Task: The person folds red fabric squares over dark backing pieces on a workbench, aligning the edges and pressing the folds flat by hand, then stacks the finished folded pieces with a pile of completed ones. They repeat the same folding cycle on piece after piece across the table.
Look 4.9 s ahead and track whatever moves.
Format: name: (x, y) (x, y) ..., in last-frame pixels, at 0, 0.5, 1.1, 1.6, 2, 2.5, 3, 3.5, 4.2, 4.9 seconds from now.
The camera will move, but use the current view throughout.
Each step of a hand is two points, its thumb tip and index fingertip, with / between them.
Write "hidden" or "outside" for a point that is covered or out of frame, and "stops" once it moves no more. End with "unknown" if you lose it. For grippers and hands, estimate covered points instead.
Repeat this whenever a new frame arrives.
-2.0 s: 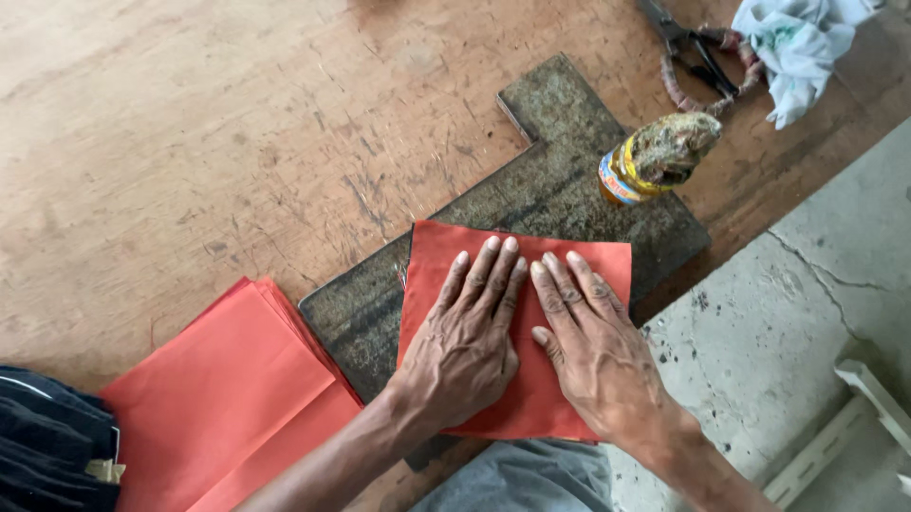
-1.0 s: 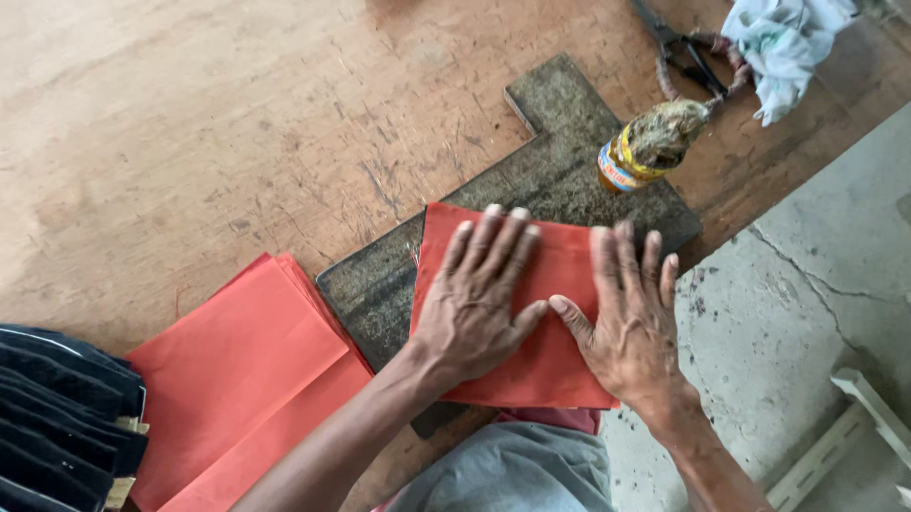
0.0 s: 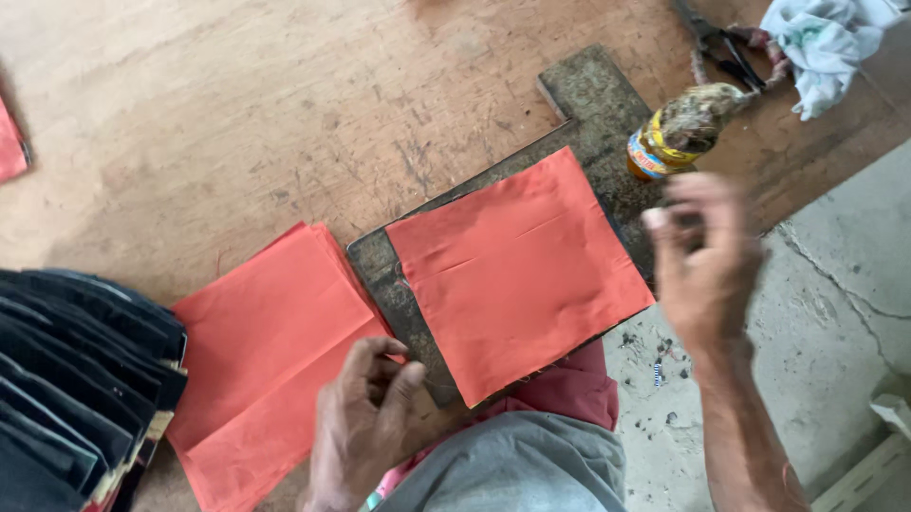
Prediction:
red fabric square glued to dark backing: (518, 273) (518, 273) (518, 273) (518, 273) (518, 273) (511, 246) (508, 241) (491, 231) (473, 239) (475, 258)
glue-crusted bottle with yellow label: (679, 134) (692, 122) (641, 243) (649, 246) (603, 172) (602, 131) (628, 193) (652, 253) (636, 231) (604, 189)
left hand: (421, 378)/(402, 352) (411, 380)/(418, 331) (550, 299)/(537, 230) (547, 294)/(536, 224) (549, 291)/(537, 225) (539, 253)/(533, 194) (538, 250)/(533, 192) (517, 262)/(540, 208) (558, 287)/(526, 206) (557, 298)/(507, 209)
right hand: (648, 215)/(682, 187) (638, 145)/(705, 94) (592, 267)/(646, 201) (594, 247)/(614, 207) (563, 201)/(592, 158) (561, 161)/(614, 103) (577, 212)/(624, 166) (603, 272)/(640, 227) (583, 250)/(591, 204) (556, 220)/(566, 188)

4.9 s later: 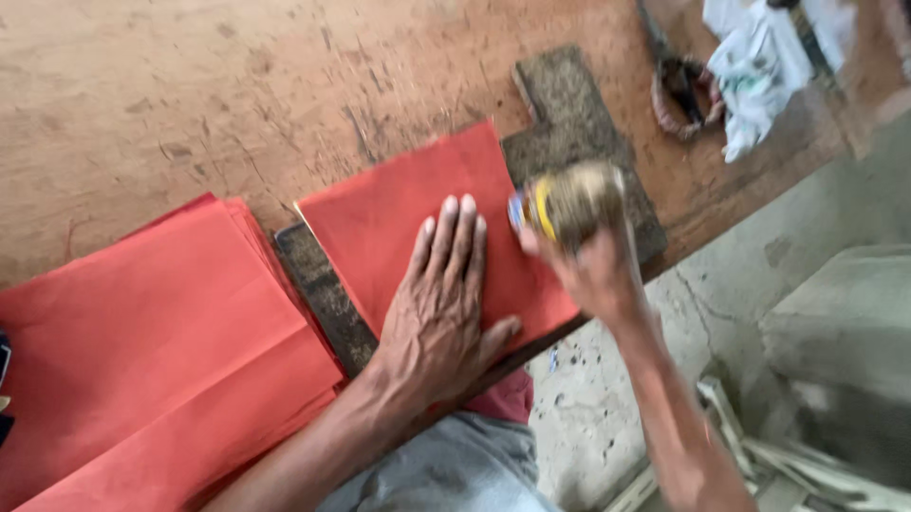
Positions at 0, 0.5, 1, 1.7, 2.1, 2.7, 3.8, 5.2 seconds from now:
red fabric square glued to dark backing: (438, 262) (438, 262) (438, 262) (438, 262) (438, 262) (453, 300) (430, 260) (430, 260)
glue-crusted bottle with yellow label: (564, 206) (557, 184) (539, 216) (523, 152) (597, 299) (597, 205) (540, 172) (558, 362)
left hand: (519, 321)/(478, 219) (514, 342)/(449, 231) (513, 338)/(452, 225) (515, 345)/(444, 233) (514, 344)/(448, 231) (437, 328)/(411, 249) (484, 271)/(458, 196) (484, 272)/(459, 200)
right hand: (522, 236)/(535, 204) (522, 217)/(564, 159) (491, 229)/(535, 168) (496, 192)/(526, 146) (551, 311)/(567, 273) (549, 231)/(616, 175) (502, 207)/(543, 163) (515, 374)/(544, 329)

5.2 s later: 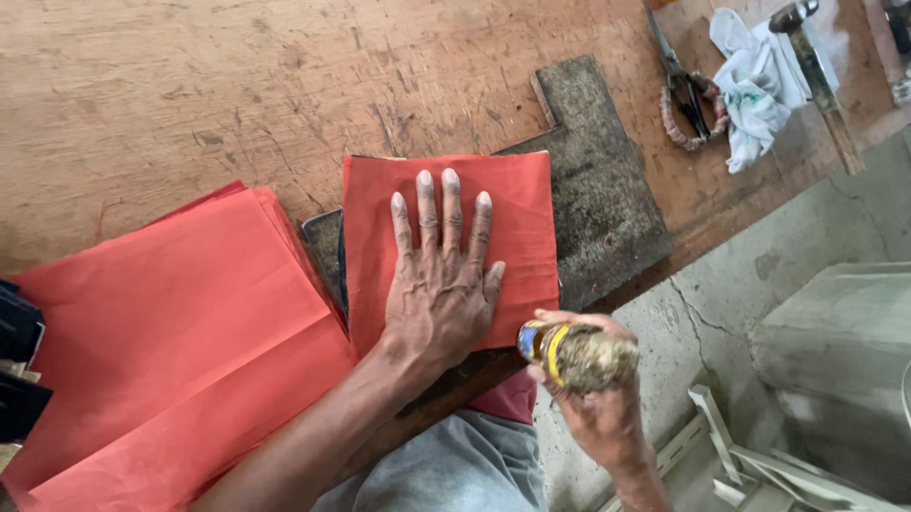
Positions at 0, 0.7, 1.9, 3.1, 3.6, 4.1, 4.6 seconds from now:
red fabric square glued to dark backing: (450, 253) (460, 276) (485, 311) stops
glue-crusted bottle with yellow label: (574, 354) (628, 299) (581, 247) (603, 232) (586, 220) (439, 199) (633, 159)
left hand: (502, 266)/(481, 195) (486, 303)/(518, 244) (522, 323)/(473, 212) (517, 315)/(495, 226) (517, 316)/(497, 230) (513, 358)/(499, 297) (402, 236)/(374, 209)
right hand: (531, 366)/(561, 322) (586, 316)/(615, 284) (538, 265)/(565, 220) (561, 256)/(610, 225) (543, 236)/(571, 190) (416, 241)/(437, 171) (592, 183)/(679, 134)

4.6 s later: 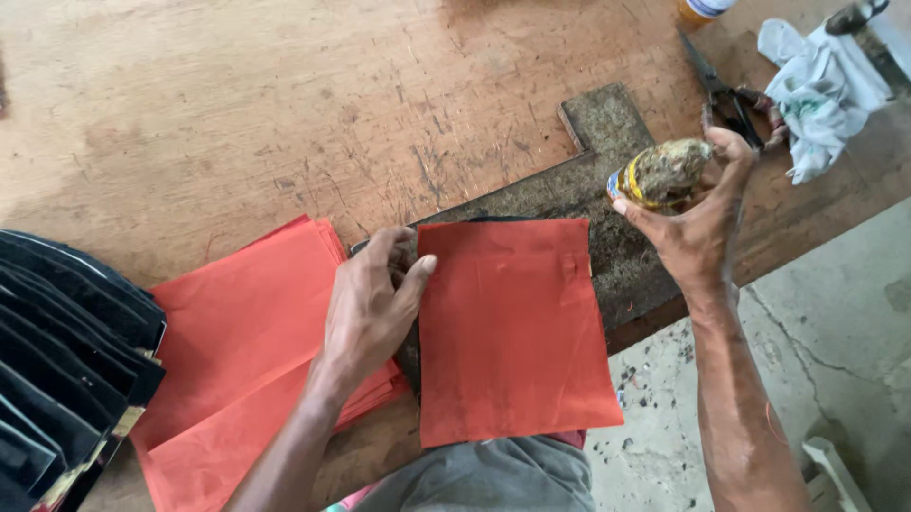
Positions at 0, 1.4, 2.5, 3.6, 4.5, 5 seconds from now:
red fabric square glued to dark backing: (512, 330) (460, 135) (459, 135) (440, 102) outside outside
left hand: (430, 257)/(407, 234) (378, 114)/(393, 79) (316, 86)/(387, 96) (364, 105)/(358, 61) (364, 103)/(382, 90) (386, 108)/(401, 98)
right hand: (618, 202)/(705, 147) (555, 102)/(512, 106) (571, 97)/(517, 102) (467, 152)/(474, 132) outside outside

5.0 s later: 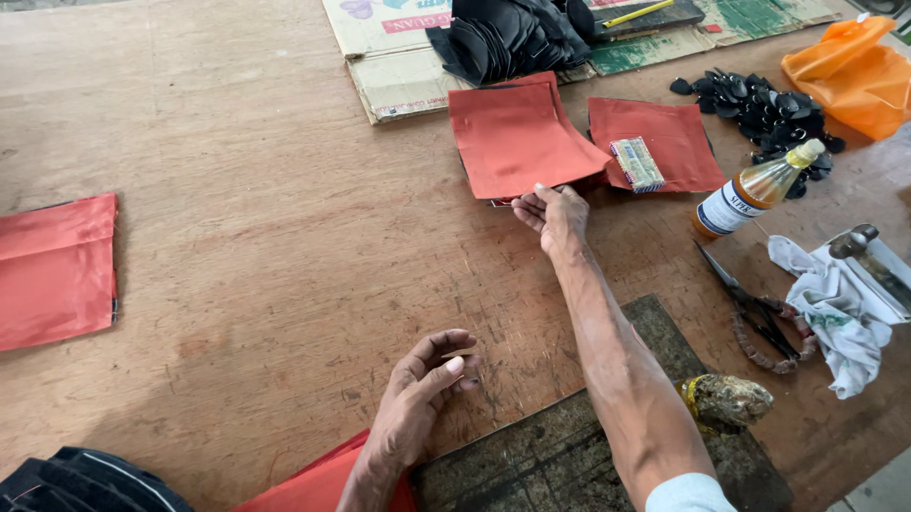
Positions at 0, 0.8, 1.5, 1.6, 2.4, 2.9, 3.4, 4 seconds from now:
creased red fabric sheet: (50, 272) (50, 272) (50, 272) (50, 272) (50, 272) (272, 307) (341, 316) (494, 447)
black, red and yellow patchwork panel: hidden hidden hidden hidden hidden (205, 346) (303, 342) hidden
left hand: (458, 357)/(466, 335) (467, 359)/(466, 335) (422, 415)/(423, 394) (394, 458)/(389, 423) (305, 456)/(234, 427) (289, 462)/(225, 440) (286, 464)/(233, 429) (289, 479)/(270, 452)
right hand: (535, 167)/(532, 174) (534, 192)/(544, 206) (414, 395)/(419, 373) (383, 409)/(387, 395) (61, 331)/(54, 301) (209, 354)/(242, 326) (354, 326)/(387, 272) (565, 450)/(555, 389)

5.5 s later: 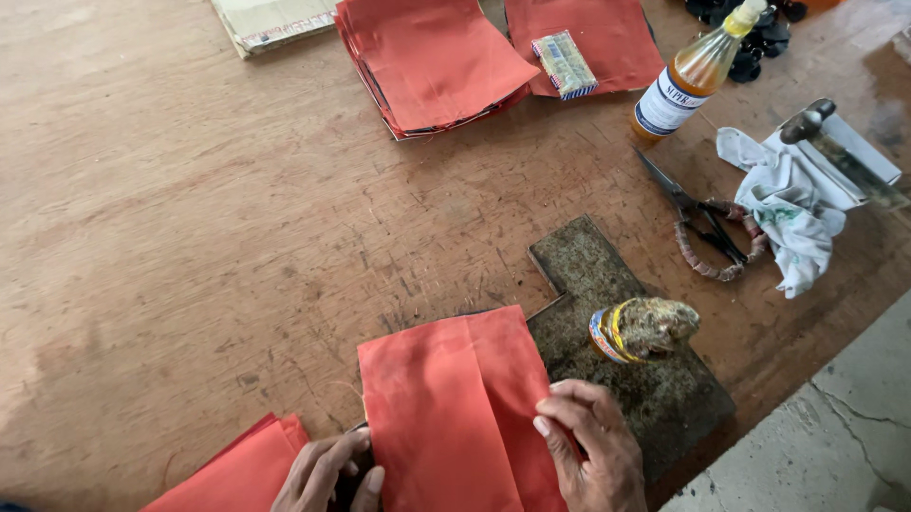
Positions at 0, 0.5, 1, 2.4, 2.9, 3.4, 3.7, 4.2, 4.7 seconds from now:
creased red fabric sheet: (458, 424) (473, 423) (473, 423) (489, 415) (620, 422) outside outside (465, 427) (529, 222)
black, red and yellow patchwork panel: hidden hidden hidden (456, 492) (468, 466) (455, 510) stops
left hand: (378, 463)/(359, 433) (399, 473)/(368, 427) (388, 482)/(361, 429) outside/(401, 491) outside outside outside (404, 466)/(375, 384) (362, 327)/(240, 223)
right hand: (540, 418)/(544, 401) (556, 405)/(573, 386) outside outside outside outside outside (637, 495)/(634, 471) (529, 373)/(446, 372)

